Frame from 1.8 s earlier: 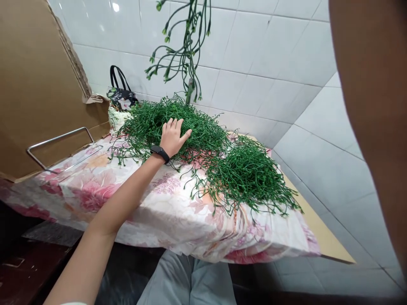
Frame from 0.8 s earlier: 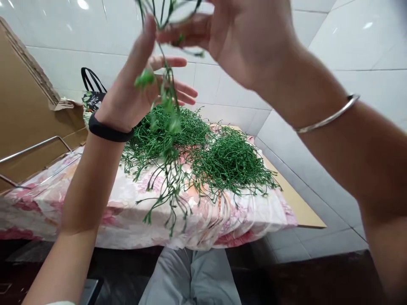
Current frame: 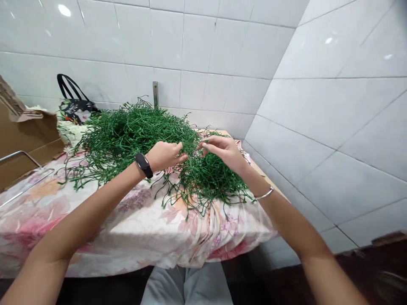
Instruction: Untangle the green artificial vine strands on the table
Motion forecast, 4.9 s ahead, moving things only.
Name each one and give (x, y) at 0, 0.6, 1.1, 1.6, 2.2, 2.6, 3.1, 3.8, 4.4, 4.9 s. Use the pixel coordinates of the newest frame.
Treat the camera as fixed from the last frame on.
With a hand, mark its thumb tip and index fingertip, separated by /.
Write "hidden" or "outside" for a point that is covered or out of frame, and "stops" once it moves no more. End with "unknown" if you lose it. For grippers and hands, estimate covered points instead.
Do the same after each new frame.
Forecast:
green artificial vine sprig: (178, 168) (180, 170) (181, 172) (186, 171) stops
left hand: (187, 157)/(178, 151) (186, 161)/(184, 148) (186, 160)/(187, 154) (188, 163)/(191, 159) (190, 166)/(190, 159) (190, 165)/(192, 157) (189, 168)/(191, 160) stops
right hand: (205, 146)/(201, 147) (208, 154)/(202, 150) (207, 158)/(202, 148) (201, 163)/(197, 157) (200, 164)/(196, 161) (201, 163)/(197, 160) (200, 166)/(196, 163) stops

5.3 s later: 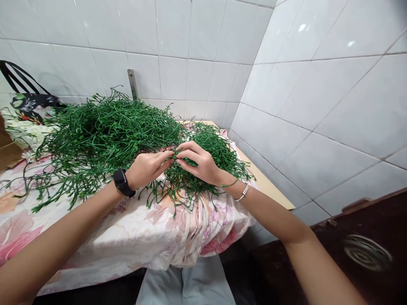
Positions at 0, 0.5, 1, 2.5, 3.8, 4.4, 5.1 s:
green artificial vine sprig: (172, 168) (172, 168) (172, 169) (163, 167) (166, 168) (167, 170) (166, 172)
left hand: (171, 162)/(173, 154) (171, 163)/(173, 155) (172, 163)/(173, 154) (167, 153)/(169, 153) (174, 161)/(170, 147) (174, 164)/(169, 158) (171, 162)/(171, 157)
right hand: (181, 161)/(178, 159) (181, 162)/(178, 160) (181, 160)/(178, 159) (178, 138)/(174, 137) (176, 160)/(173, 153) (176, 160)/(173, 154) (179, 158)/(172, 157)

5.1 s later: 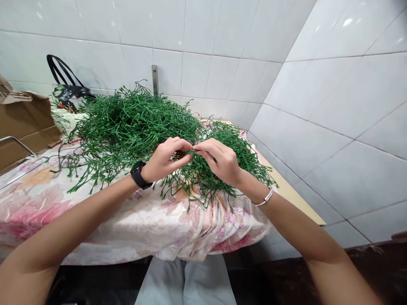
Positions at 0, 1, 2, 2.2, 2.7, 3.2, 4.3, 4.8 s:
green artificial vine sprig: (186, 166) (179, 177) (166, 162) (168, 163) (177, 167) (185, 173) (184, 170) (183, 174)
left hand: (191, 156)/(192, 151) (191, 158)/(183, 168) (177, 132)/(178, 143) (176, 138)/(181, 144) (189, 150)/(192, 150) (191, 161)/(194, 157) (185, 157)/(189, 153) (195, 159)/(187, 160)
right hand: (200, 153)/(194, 151) (194, 164)/(191, 166) (212, 132)/(206, 132) (221, 127)/(211, 120) (203, 143)/(197, 143) (192, 160)/(197, 160) (195, 155)/(193, 149) (195, 158)/(193, 158)

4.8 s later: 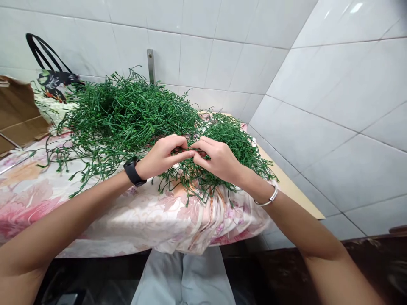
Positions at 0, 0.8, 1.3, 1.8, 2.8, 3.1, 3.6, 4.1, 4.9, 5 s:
green artificial vine sprig: (182, 169) (181, 167) (186, 171) (186, 172) (176, 161) (177, 162) (181, 167) (181, 168) (175, 176) (174, 177)
left hand: (194, 154)/(186, 154) (192, 149)/(181, 152) (194, 151)/(182, 159) (195, 153)/(181, 162) (172, 141)/(179, 137) (179, 145)/(182, 135) (188, 154)/(199, 141) (192, 151)/(188, 150) (195, 157)/(184, 163) (195, 160)/(183, 167)
right hand: (194, 152)/(192, 152) (195, 147)/(195, 146) (198, 149)/(203, 154) (198, 151)/(208, 162) (195, 153)/(190, 143) (197, 153)/(188, 141) (192, 154)/(195, 155) (197, 149)/(198, 150) (194, 159)/(196, 164) (195, 161)/(197, 167)

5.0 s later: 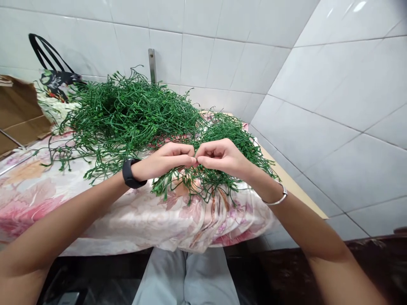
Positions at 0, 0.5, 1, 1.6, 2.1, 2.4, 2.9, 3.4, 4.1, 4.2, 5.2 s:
green artificial vine sprig: (176, 176) (162, 179) (173, 160) (179, 167) (179, 169) (179, 170) (177, 171) (175, 178) (173, 185) (173, 185) (177, 163)
left hand: (197, 159)/(186, 166) (189, 152)/(171, 162) (182, 139)/(190, 137) (191, 151)/(190, 148) (191, 152)/(189, 152) (194, 149)/(188, 151) (195, 150)/(189, 157) (198, 158)/(188, 166) (199, 174)/(188, 183) (199, 176)/(190, 185) (186, 144)/(195, 137)
right hand: (198, 160)/(199, 166) (219, 144)/(225, 157) (202, 142)/(195, 131) (196, 154)/(199, 156) (195, 153)/(196, 151) (197, 147)/(196, 148) (197, 152)/(194, 155) (194, 165)/(211, 168) (196, 183)/(215, 182) (197, 183)/(215, 183) (200, 156)/(189, 139)

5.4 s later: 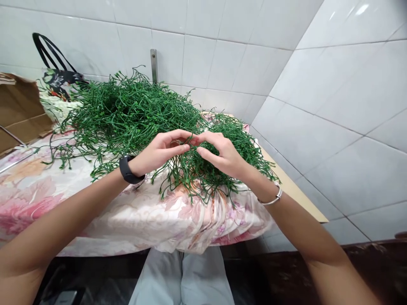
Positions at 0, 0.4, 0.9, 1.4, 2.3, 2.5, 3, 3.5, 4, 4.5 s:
green artificial vine sprig: (181, 165) (183, 168) (183, 169) (183, 170) (180, 174) (179, 176) (178, 177) (168, 179) (176, 175) (175, 173)
left hand: (191, 148)/(199, 140) (193, 152)/(200, 142) (188, 154)/(188, 148) (189, 155)/(186, 152) (194, 160)/(186, 163) (191, 163)/(186, 165) (191, 166)/(181, 169) (190, 170)/(178, 171) (196, 154)/(181, 162) (196, 151)/(190, 159)
right hand: (198, 151)/(194, 147) (194, 154)/(194, 157) (197, 156)/(199, 159) (196, 152)/(193, 146) (196, 158)/(190, 157) (195, 162)/(188, 159) (193, 164)/(194, 168) (197, 162)/(206, 168) (202, 151)/(204, 154) (198, 152)/(196, 151)

